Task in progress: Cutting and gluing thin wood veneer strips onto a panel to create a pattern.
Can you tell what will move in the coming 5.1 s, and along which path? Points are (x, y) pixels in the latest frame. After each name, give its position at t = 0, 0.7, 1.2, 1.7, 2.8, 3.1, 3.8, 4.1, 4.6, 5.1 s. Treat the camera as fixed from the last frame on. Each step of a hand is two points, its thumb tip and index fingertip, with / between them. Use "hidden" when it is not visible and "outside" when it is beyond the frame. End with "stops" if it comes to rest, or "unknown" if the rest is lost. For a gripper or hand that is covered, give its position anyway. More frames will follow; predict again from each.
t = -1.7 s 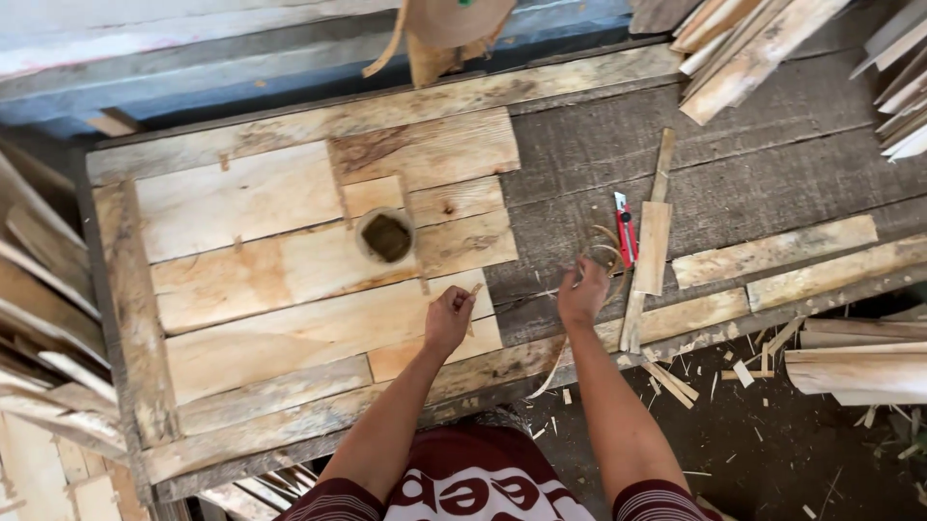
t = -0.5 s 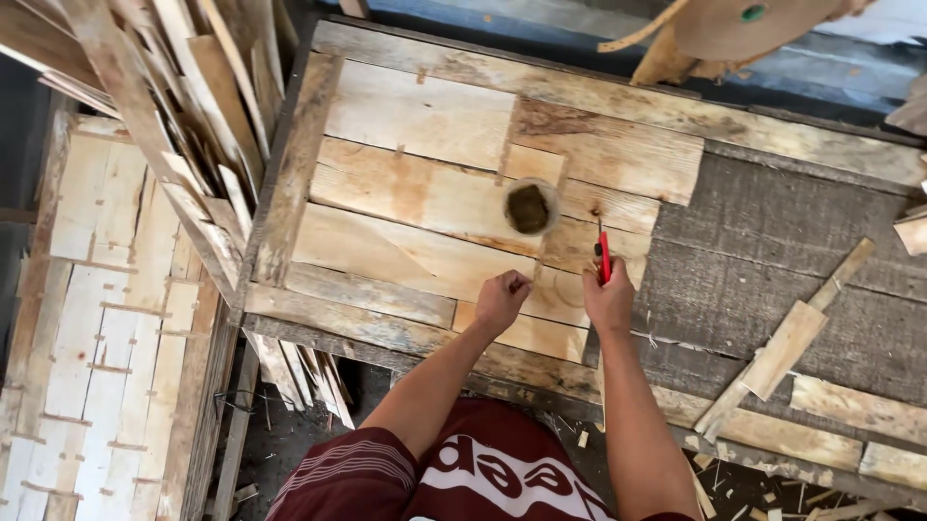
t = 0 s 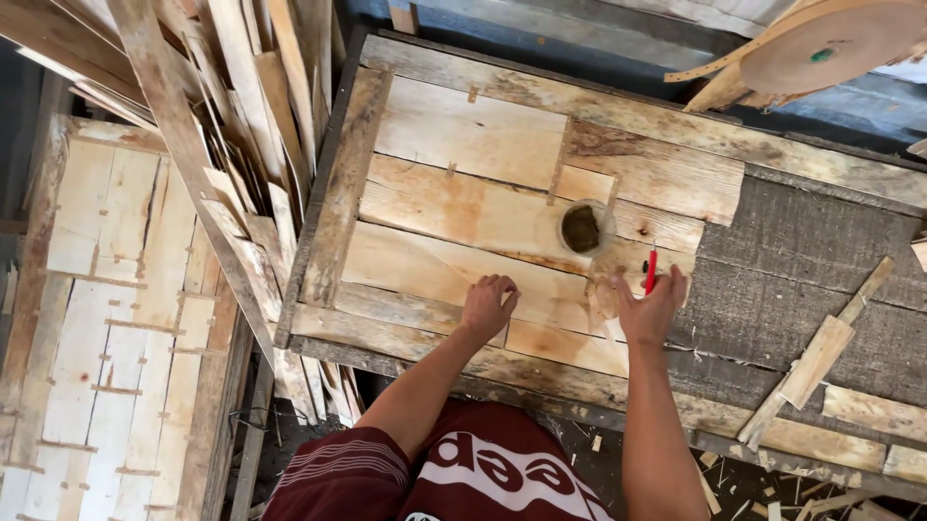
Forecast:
red utility knife: (650, 271) (514, 241) (507, 231) (507, 229) (497, 248) (497, 250) (467, 228) (450, 238) (438, 243) (437, 246)
left hand: (519, 295)/(512, 292) (457, 263)/(454, 226) (458, 261)/(452, 224) (454, 254)/(449, 227) (450, 260)/(441, 223) (445, 260)/(428, 221) (434, 258)/(422, 223) (435, 260)/(423, 224) stops
right hand: (613, 277)/(655, 278) (507, 253)/(517, 253) (500, 240)/(512, 243) (497, 242)/(511, 244) (487, 260)/(500, 259) (489, 260)/(501, 259) (465, 236)/(473, 228) (453, 247)/(453, 237) (443, 252)/(441, 245) (446, 253)/(441, 243)

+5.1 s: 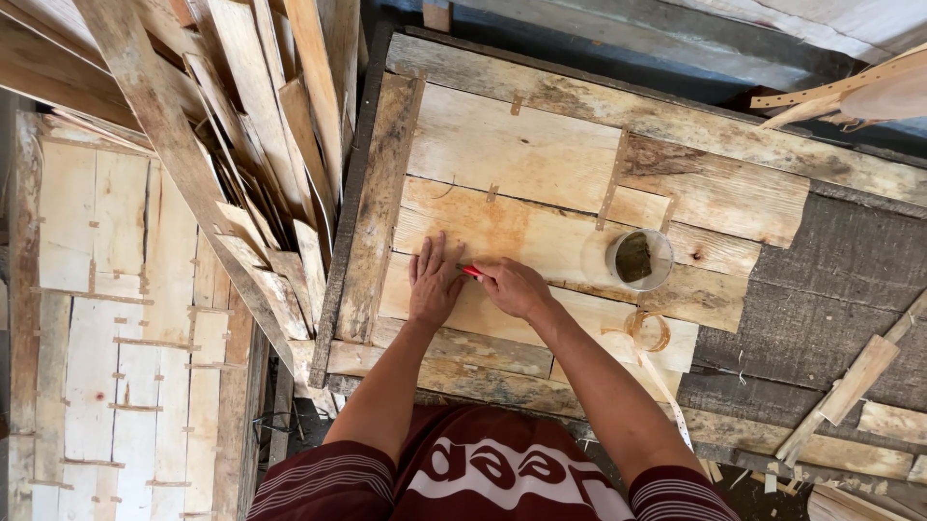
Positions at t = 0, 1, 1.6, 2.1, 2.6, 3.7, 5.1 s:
red utility knife: (475, 274) (495, 238) hidden hidden hidden hidden (511, 296)
left hand: (464, 279)/(459, 243) (461, 276)/(460, 240) (464, 269)/(469, 230) (464, 268)/(475, 223) (463, 267)/(475, 223) (464, 270)/(475, 227) (464, 277)/(463, 233)
right hand: (483, 277)/(475, 263) (503, 250)/(495, 219) (514, 243)/(488, 209) (507, 248)/(487, 212) (516, 253)/(497, 218) (549, 286)/(525, 252) (522, 315)/(517, 285)

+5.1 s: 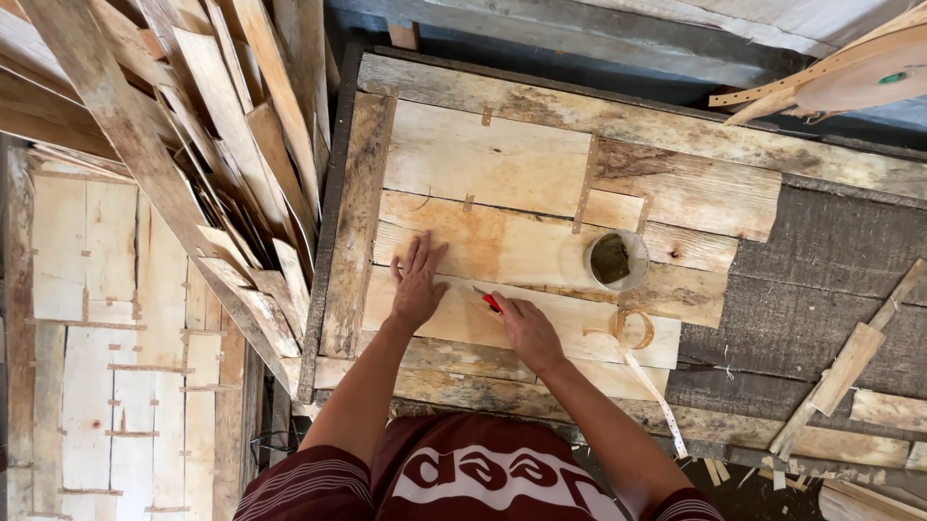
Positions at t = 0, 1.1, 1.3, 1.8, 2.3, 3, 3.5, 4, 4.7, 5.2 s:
red utility knife: (492, 302) (456, 284) (455, 283) (453, 281) (456, 281) (454, 277) (460, 272) (454, 279) stops
right hand: (505, 321)/(498, 292) (473, 296)/(459, 271) (470, 298)/(460, 271) (475, 296)/(459, 271) (480, 297)/(461, 271) (473, 287)/(459, 271) (476, 283)/(464, 264) (469, 287)/(459, 271) (476, 298)/(459, 273) (481, 298)/(465, 275)

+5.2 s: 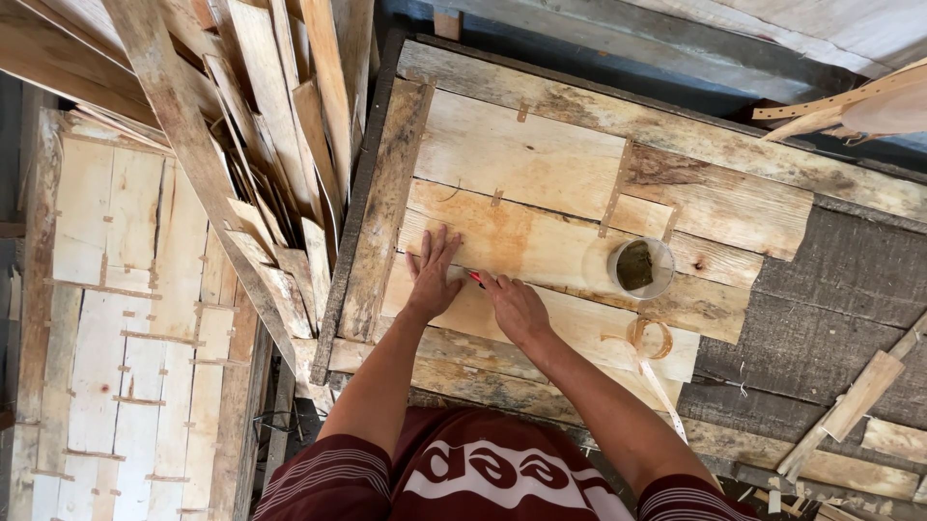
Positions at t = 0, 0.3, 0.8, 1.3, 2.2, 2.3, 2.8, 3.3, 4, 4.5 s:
red utility knife: (478, 278) (481, 280) (489, 282) (494, 283) (503, 293) (501, 291) (483, 283) (480, 280) (484, 282) (497, 283)
right hand: (499, 296)/(485, 271) (499, 297)/(488, 273) (513, 301)/(497, 273) (518, 302)/(504, 274) (524, 311)/(510, 281) (520, 309)/(508, 280) (497, 297)/(489, 274) (494, 292)/(485, 272) (505, 296)/(492, 274) (518, 300)/(505, 275)

